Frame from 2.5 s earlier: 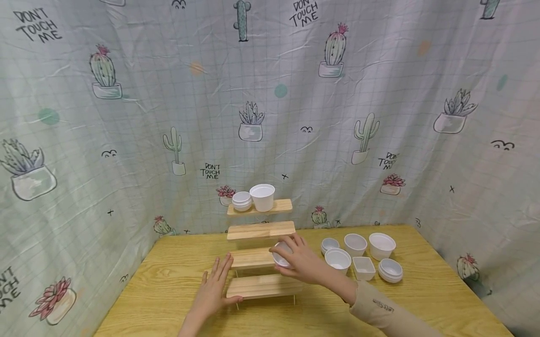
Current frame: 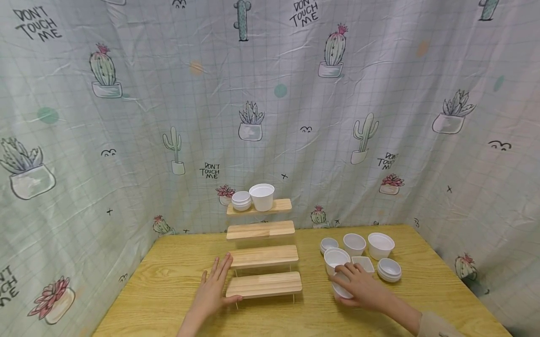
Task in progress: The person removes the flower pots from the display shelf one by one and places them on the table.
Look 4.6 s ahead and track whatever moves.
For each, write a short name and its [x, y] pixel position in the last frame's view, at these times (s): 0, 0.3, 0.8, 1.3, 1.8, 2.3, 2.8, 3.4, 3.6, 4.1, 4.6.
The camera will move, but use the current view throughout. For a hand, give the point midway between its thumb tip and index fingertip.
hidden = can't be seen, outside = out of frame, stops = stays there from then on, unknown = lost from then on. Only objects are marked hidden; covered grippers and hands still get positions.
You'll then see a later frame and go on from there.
right hand: [330, 290] [331, 292] [330, 292] [331, 292] [327, 283] [314, 269] [298, 253] [281, 229] [275, 221] [265, 201] [256, 192]

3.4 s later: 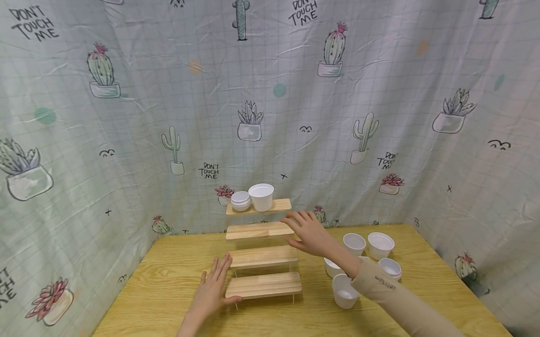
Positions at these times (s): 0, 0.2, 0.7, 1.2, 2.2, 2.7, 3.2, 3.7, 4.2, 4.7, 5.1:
wide white round flower pot: [262, 197] [262, 197] [262, 197] [262, 197] [260, 197] [261, 198] [264, 200] [269, 202] [277, 203] [284, 210] [289, 217]
right hand: [280, 230] [275, 221] [264, 202] [255, 193] [247, 193] [248, 194] [251, 196] [256, 199] [263, 202] [270, 211] [276, 219]

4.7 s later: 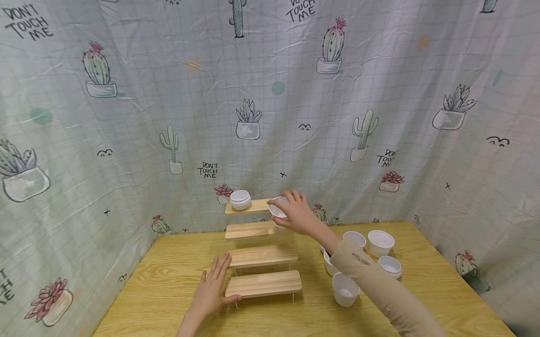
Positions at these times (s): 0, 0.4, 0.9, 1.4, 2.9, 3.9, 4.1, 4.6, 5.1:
wide white round flower pot: [281, 210] [286, 217] [298, 232] [316, 244] [375, 276] [376, 287] stops
right hand: [268, 211] [273, 220] [285, 234] [302, 247] [360, 276] [362, 285] [361, 285] stops

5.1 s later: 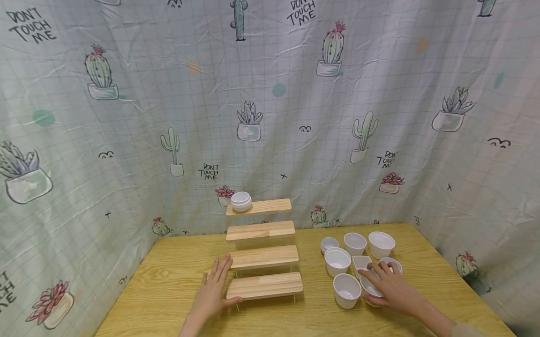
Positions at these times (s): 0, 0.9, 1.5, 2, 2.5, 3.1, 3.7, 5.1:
right hand: [359, 285] [353, 275] [325, 251] [301, 236] [281, 225] [261, 220] [246, 212] [232, 203]

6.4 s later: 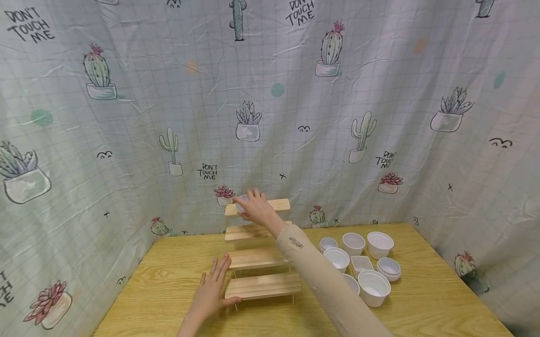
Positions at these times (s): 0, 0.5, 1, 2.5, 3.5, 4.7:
small white rounded flower pot: [243, 205] [248, 208] [253, 215] [290, 243] [329, 258] [388, 271]
right hand: [234, 208] [238, 212] [243, 218] [279, 250] [317, 267] [375, 276]

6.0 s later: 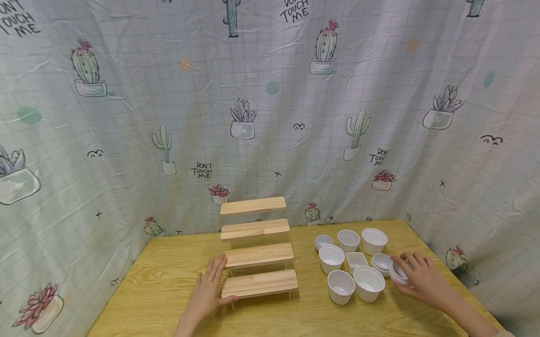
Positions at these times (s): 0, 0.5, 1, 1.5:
small white rounded flower pot: [402, 273] [398, 282] stops
right hand: [391, 272] [390, 283] [388, 287] [387, 288]

